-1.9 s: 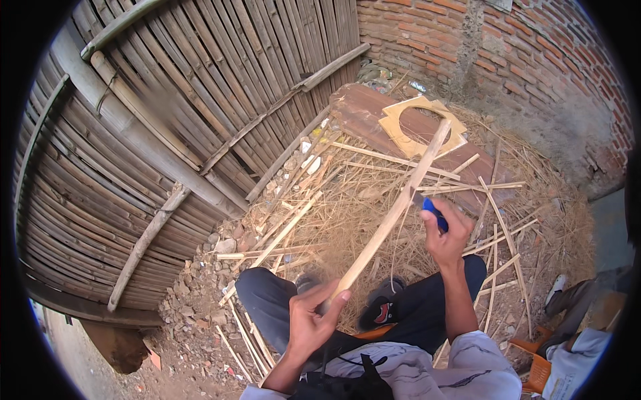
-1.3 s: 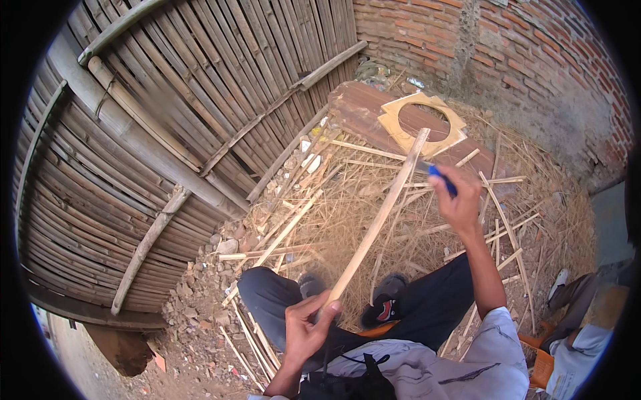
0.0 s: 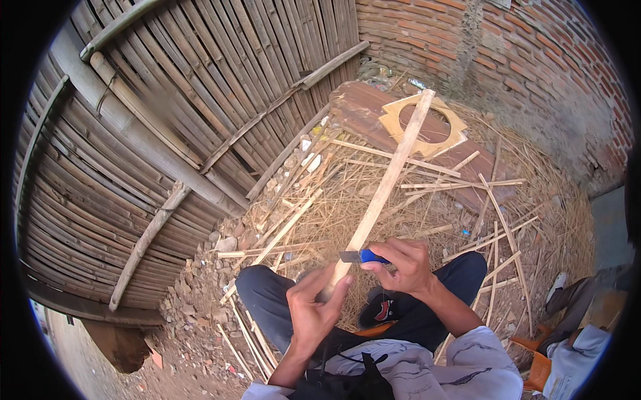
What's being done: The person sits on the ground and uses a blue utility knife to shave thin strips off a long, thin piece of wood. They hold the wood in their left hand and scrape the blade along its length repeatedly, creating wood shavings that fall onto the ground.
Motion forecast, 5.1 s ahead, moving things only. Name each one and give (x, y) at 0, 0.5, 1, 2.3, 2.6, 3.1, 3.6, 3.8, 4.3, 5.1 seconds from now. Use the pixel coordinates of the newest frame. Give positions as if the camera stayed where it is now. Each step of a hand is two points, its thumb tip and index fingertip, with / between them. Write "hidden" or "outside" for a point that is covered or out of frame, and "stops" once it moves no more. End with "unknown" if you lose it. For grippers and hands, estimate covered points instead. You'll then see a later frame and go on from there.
blue utility knife: (367, 256) (393, 226) (427, 178) (376, 235) (356, 256) (365, 252) (422, 170) (457, 146) (359, 252) (417, 182)
long flat bamboo strip: (381, 197) (368, 215) (353, 228) (358, 206) (368, 198) (376, 200) (362, 227) (341, 244) (370, 203) (365, 233)
left hand: (348, 278)/(337, 261) (334, 296)/(326, 282) (323, 299)/(324, 288) (326, 281)/(334, 274) (339, 275)/(341, 261) (340, 279)/(341, 266) (324, 300)/(327, 289) (311, 308)/(314, 300) (339, 276)/(340, 262) (328, 304)/(327, 291)
right hand: (363, 265)/(371, 249) (388, 235)/(396, 219) (419, 180)/(425, 174) (369, 245)/(378, 232) (354, 265)/(361, 248) (365, 254)/(375, 239) (417, 174)/(424, 163) (454, 146)/(458, 145) (355, 262)/(362, 247) (411, 186)/(417, 173)

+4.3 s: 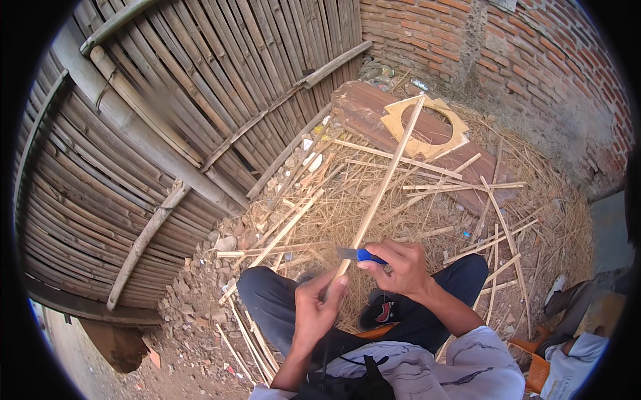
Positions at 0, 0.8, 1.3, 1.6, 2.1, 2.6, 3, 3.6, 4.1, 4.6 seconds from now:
blue utility knife: (364, 255) (423, 185) (381, 236) (362, 260) (458, 149) (361, 258) (406, 196) (360, 254) (361, 251) (430, 156)
long flat bamboo strip: (375, 205) (369, 236) (355, 215) (372, 210) (361, 255) (370, 212) (363, 245) (362, 223) (362, 225) (349, 254)
left hand: (343, 279)/(344, 265) (331, 307)/(330, 294) (327, 286)/(330, 279) (345, 279)/(338, 265) (330, 311)/(327, 299) (342, 275)/(345, 267) (338, 297)/(338, 288) (336, 280)/(344, 279) (334, 284)/(342, 282) (313, 308)/(320, 309)
right hand: (360, 265)/(366, 250) (417, 189)/(424, 176) (374, 244)/(383, 231) (357, 269)/(364, 255) (454, 154)/(455, 153) (357, 267)/(364, 255) (402, 200)/(408, 193) (356, 263)/(361, 251) (359, 260)/(366, 247) (428, 159)/(429, 159)

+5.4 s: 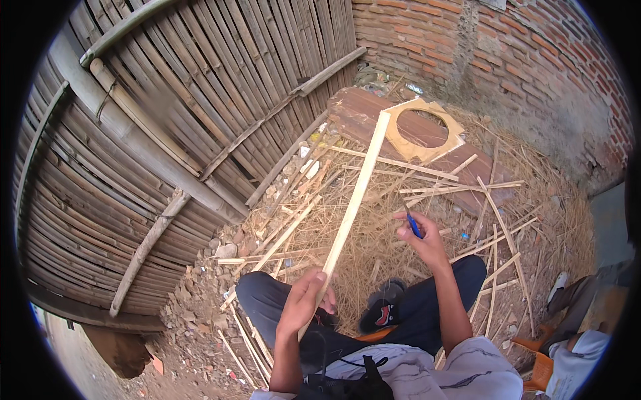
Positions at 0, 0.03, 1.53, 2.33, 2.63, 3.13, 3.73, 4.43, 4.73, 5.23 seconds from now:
blue utility knife: (412, 222) (410, 222) (375, 248) (363, 260) (365, 255) (432, 176) (353, 263) (355, 263) (350, 265) (436, 175)
long flat bamboo strip: (346, 222) (348, 225) (349, 255) (344, 258) (346, 258) (320, 283) (343, 260) (340, 270) (341, 264) (312, 276)
left hand: (319, 274)/(335, 277) (321, 275)/(337, 278) (345, 275)/(336, 259) (341, 278)/(331, 265) (342, 277)/(332, 264) (316, 305)/(313, 295) (337, 282)/(338, 268) (331, 285)/(342, 287) (335, 280)/(337, 277) (300, 296)/(313, 296)
right hand: (397, 231)/(396, 217) (393, 232)/(392, 216) (370, 254)/(380, 240) (356, 270)/(364, 255) (357, 265)/(366, 251) (425, 181)/(427, 177) (350, 271)/(357, 256) (351, 269)/(357, 257) (347, 273)/(354, 261) (429, 180)/(433, 178)

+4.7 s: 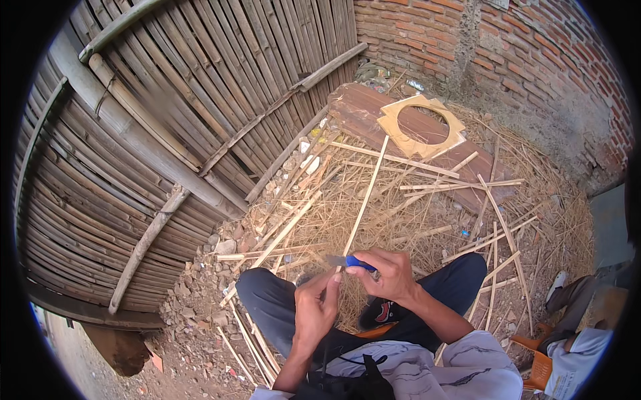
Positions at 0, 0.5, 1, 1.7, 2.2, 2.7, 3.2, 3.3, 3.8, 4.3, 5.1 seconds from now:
blue utility knife: (353, 261) (438, 172) (408, 211) (352, 256) (424, 183) (355, 252) (435, 175) (436, 194) (415, 194) (409, 217) (370, 260)
long flat bamboo strip: (343, 260) (313, 273) (327, 264) (334, 263) (315, 281) (338, 264) (297, 285) (286, 276) (319, 258) (350, 267) (356, 257)
left hand: (337, 277)/(339, 274) (301, 292)/(314, 293) (322, 280)/(320, 262) (332, 277)/(332, 263) (313, 292)/(318, 286) (333, 276)/(335, 269) (290, 294)/(297, 292) (279, 288)/(292, 289) (308, 270)/(322, 269) (341, 279)/(346, 268) (347, 277)/(345, 265)
right hand: (349, 269)/(356, 257) (431, 176)/(435, 175) (401, 215)/(406, 211) (349, 265)/(356, 250) (416, 189)/(420, 183) (352, 259)/(359, 245) (433, 181)/(438, 178) (435, 197)/(440, 192) (401, 198)/(400, 190) (388, 221)/(375, 215) (363, 270)/(372, 254)

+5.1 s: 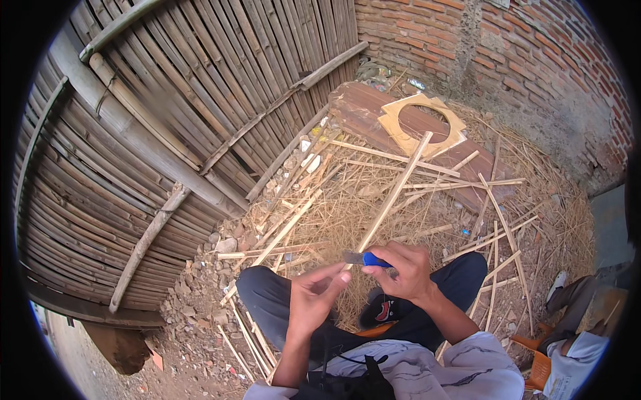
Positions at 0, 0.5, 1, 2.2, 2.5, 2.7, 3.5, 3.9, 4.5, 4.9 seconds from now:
blue utility knife: (370, 259) (367, 256) (402, 220) (439, 220) (414, 222) (415, 209) (395, 223) (395, 225) (377, 248) (374, 244)
long flat bamboo strip: (356, 255) (353, 253) (334, 274) hidden hidden hidden hidden hidden hidden hidden
long bamboo strip with node: hidden hidden hidden (158, 266) (268, 216) (350, 226) (410, 195) (400, 197) (375, 196) (372, 195)
left hand: (347, 276)/(345, 264) (347, 276)/(343, 261) (332, 291)/(326, 276) (122, 288)/(123, 271) (232, 252)/(234, 250) (294, 258)/(295, 251) (351, 266)/(339, 243) (343, 263)/(357, 273) (344, 266)/(347, 269) (350, 274)/(349, 253)
right hand: (363, 269)/(372, 252) (368, 257)/(376, 243) (398, 225)/(406, 215) (428, 219)/(429, 212) (405, 217)/(393, 206) (408, 205)/(398, 192) (368, 228)/(364, 218) (365, 237)/(363, 225) (366, 256)/(377, 240) (364, 252)/(374, 239)

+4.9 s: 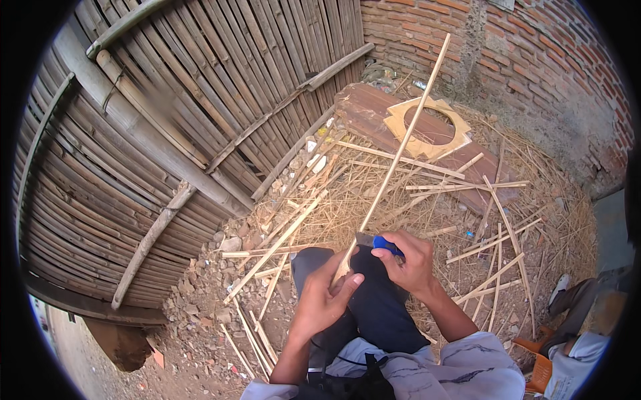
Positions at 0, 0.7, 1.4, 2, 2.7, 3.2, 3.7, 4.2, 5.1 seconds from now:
blue utility knife: (381, 243) (375, 241) (360, 254) (458, 163) (360, 262) (432, 183) (360, 263) (374, 239) (360, 257)
long bamboo strip with node: (380, 194) (371, 201) (376, 204) (352, 233) (376, 203) (377, 226) (374, 208) stops
left hand: (357, 272)/(356, 252) (346, 266)/(344, 257) (344, 268)/(344, 262) (322, 286)/(321, 270) (346, 277)/(352, 266) (339, 298)/(341, 282) (341, 281)/(348, 269) (340, 286)/(336, 268) (349, 272)/(349, 267)
right hand: (371, 251)/(381, 238) (365, 252)/(374, 237) (354, 263)/(364, 246) (449, 166)/(451, 164) (354, 271)/(362, 255) (423, 189)/(429, 183) (355, 269)/(362, 256) (374, 236)/(382, 225) (355, 265)/(363, 253)

